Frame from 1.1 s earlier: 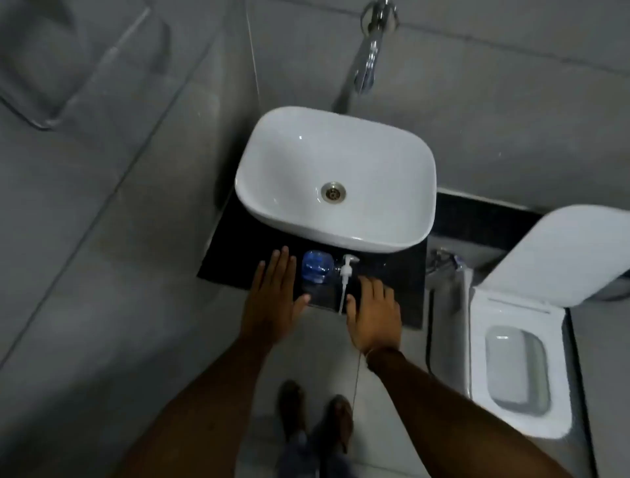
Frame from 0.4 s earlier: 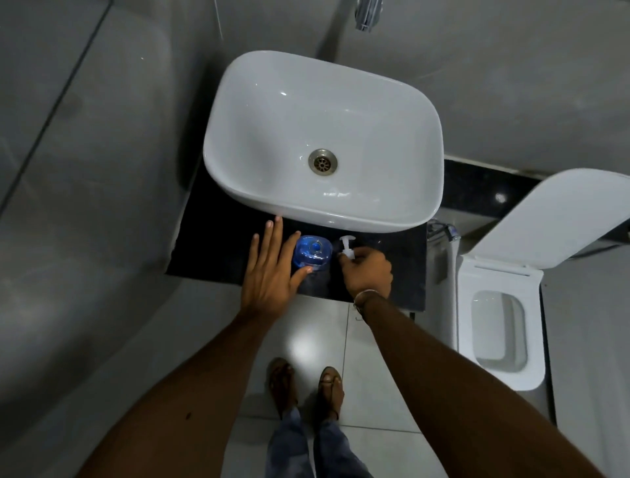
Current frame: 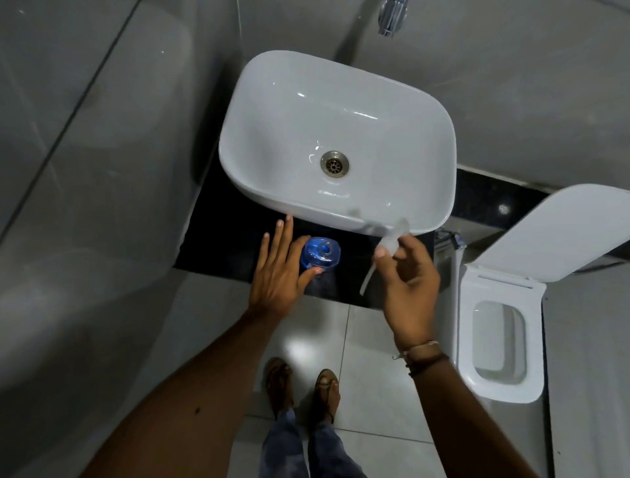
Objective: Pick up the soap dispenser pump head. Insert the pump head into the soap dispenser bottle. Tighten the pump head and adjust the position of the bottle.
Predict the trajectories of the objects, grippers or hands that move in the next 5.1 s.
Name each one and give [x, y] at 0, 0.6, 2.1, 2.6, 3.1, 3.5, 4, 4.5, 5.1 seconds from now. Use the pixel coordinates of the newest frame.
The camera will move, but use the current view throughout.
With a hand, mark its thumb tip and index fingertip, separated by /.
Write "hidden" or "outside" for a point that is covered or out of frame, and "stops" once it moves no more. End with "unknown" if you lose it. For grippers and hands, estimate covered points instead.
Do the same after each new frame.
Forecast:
white soap dispenser pump head: [390, 243] [359, 225] [328, 245] [329, 242] [331, 246] stops
right hand: [381, 253]/[392, 237] [352, 235]/[360, 216] [315, 267]/[337, 233] [317, 270]/[343, 251] [312, 270]/[335, 240] [323, 260]/[340, 245] [319, 256]/[330, 240] [321, 258]/[327, 239] [319, 260]/[329, 235]

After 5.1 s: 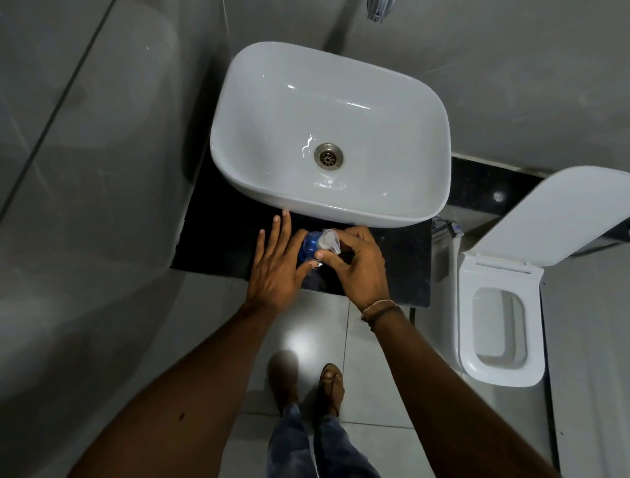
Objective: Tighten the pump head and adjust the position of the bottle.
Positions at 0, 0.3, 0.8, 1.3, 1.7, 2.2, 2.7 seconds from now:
white soap dispenser pump head: [328, 241] [328, 242] [325, 244] [326, 244] [326, 241] [273, 221] [215, 214]
blue soap dispenser bottle: [315, 247] [317, 249] [314, 249] [318, 250] [319, 249] [270, 231] [217, 225]
left hand: [312, 257]/[300, 228] [311, 258]/[299, 229] [311, 259]/[299, 229] [310, 261]/[301, 230] [307, 262]/[299, 233] [259, 248]/[253, 219] [208, 242]/[198, 217]
right hand: [317, 254]/[326, 228] [329, 270]/[332, 214] [322, 262]/[329, 225] [318, 272]/[334, 218] [326, 270]/[334, 235] [276, 253]/[284, 218] [224, 246]/[233, 211]

